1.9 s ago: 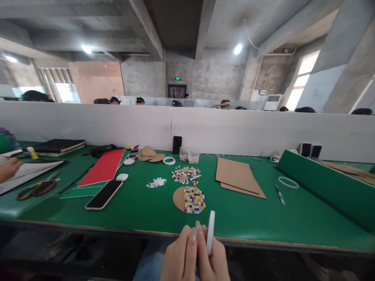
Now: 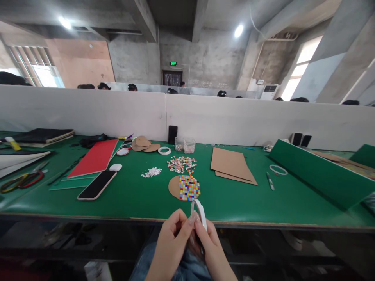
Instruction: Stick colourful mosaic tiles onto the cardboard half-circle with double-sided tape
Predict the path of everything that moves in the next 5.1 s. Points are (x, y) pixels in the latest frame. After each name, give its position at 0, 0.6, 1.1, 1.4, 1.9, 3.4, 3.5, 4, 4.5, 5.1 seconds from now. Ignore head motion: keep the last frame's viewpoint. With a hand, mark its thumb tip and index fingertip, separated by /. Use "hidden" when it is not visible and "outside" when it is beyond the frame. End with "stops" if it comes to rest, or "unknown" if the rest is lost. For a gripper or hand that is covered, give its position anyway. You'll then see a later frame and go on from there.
left hand: (194, 215)/(185, 232) (191, 212)/(190, 210) (193, 218)/(195, 207) (191, 219)/(194, 207) (188, 221)/(186, 204) (181, 213)/(186, 205) (183, 214)/(188, 207) (185, 215)/(185, 227) (186, 217)/(190, 225) (183, 219)/(191, 217)
right hand: (196, 217)/(189, 226) (194, 217)/(186, 221) (196, 218)/(187, 218) (195, 219)/(186, 217) (183, 231)/(183, 225) (192, 219)/(182, 225) (193, 218)/(182, 225) (191, 222)/(185, 224) (193, 222)/(186, 222) (187, 223)/(179, 223)

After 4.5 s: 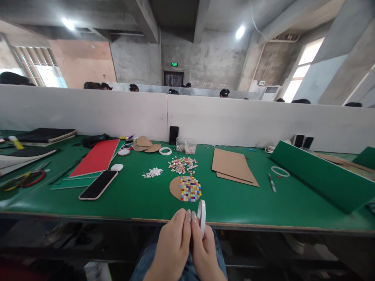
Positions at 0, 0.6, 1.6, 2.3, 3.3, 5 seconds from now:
left hand: (188, 219)/(192, 226) (185, 220)/(193, 218) (187, 220)/(194, 224) (189, 217)/(194, 226) (190, 216)/(195, 224) (184, 215)/(184, 213)
right hand: (195, 224)/(187, 224) (189, 225)/(181, 224) (193, 226)/(188, 218) (193, 225)/(186, 218) (192, 225)/(182, 234) unknown

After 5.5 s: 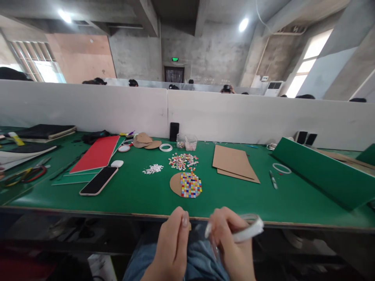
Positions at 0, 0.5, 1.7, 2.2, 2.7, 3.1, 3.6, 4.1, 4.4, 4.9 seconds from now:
white double-sided tape roll: (247, 229) (216, 217) (217, 221) (219, 218) (219, 221) (215, 221) (217, 217) (218, 217) (218, 218) (216, 222)
left hand: (187, 220)/(186, 224) (185, 217)/(191, 225) (185, 215)/(193, 216) (187, 211)/(192, 223) (188, 213)/(193, 223) (185, 214)/(191, 209) (186, 210)/(193, 212) (182, 212)/(181, 206) (189, 212)/(191, 224) (185, 215)/(188, 210)
right hand: (215, 222)/(212, 241) (189, 209)/(188, 232) (189, 213)/(187, 230) (191, 212)/(188, 230) (192, 212)/(187, 229) (189, 211)/(185, 228) (190, 209)/(185, 224) (192, 208)/(187, 224) (192, 208)/(188, 225) (188, 211)/(189, 227)

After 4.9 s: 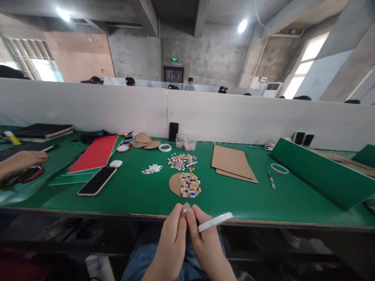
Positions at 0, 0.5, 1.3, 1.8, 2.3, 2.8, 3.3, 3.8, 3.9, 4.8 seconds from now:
left hand: (184, 215)/(187, 210) (186, 212)/(192, 218) (189, 212)/(195, 216) (186, 213)/(190, 208) (187, 210)/(190, 211) (187, 209)/(189, 204) (188, 211)/(191, 223) (185, 212)/(187, 225) (186, 212)/(187, 224) (188, 207)/(181, 221)

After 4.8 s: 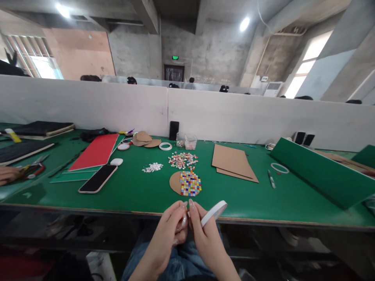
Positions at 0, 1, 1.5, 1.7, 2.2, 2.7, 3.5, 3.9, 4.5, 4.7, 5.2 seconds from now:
white double-sided tape roll: (214, 213) (213, 203) (210, 188) (210, 183) (208, 173) (199, 159) (202, 164) (198, 165) stops
small mosaic tile: (189, 208) (194, 195) (192, 177) (194, 174) (194, 165) (189, 154) (192, 161) (188, 162) hidden hidden hidden
small white tape backing scrap: hidden (175, 194) (155, 178) (151, 171) (146, 155) (152, 149) (156, 156) (156, 156) hidden hidden hidden
left hand: (189, 205)/(182, 219) (178, 196)/(173, 216) (159, 177)/(158, 187) (155, 172)/(154, 180) (149, 156)/(146, 166) (154, 150)/(152, 156) (156, 158)/(150, 161) (155, 158)/(149, 162) (156, 159)/(157, 157) stops
right hand: (190, 208)/(185, 223) (193, 197)/(193, 211) (194, 181)/(195, 194) (194, 175)/(193, 187) (194, 166)/(193, 177) (189, 155)/(190, 164) (191, 162)/(191, 170) (187, 164)/(189, 171) (185, 166)/(187, 173) stops

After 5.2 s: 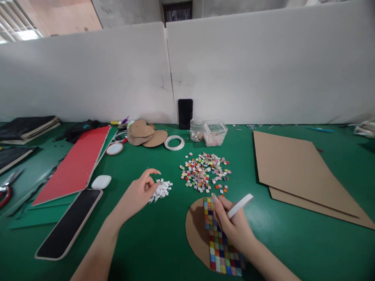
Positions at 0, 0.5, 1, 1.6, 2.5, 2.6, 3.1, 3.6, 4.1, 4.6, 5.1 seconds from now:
left hand: (159, 182)/(160, 176) (156, 181)/(158, 172) (155, 186)/(161, 172) (154, 186)/(160, 177) (158, 176)/(157, 174) (159, 177)/(158, 173) (161, 181)/(159, 175) (158, 177)/(158, 174) (154, 178)/(160, 173) (157, 178)/(157, 166) (155, 176)/(156, 168)

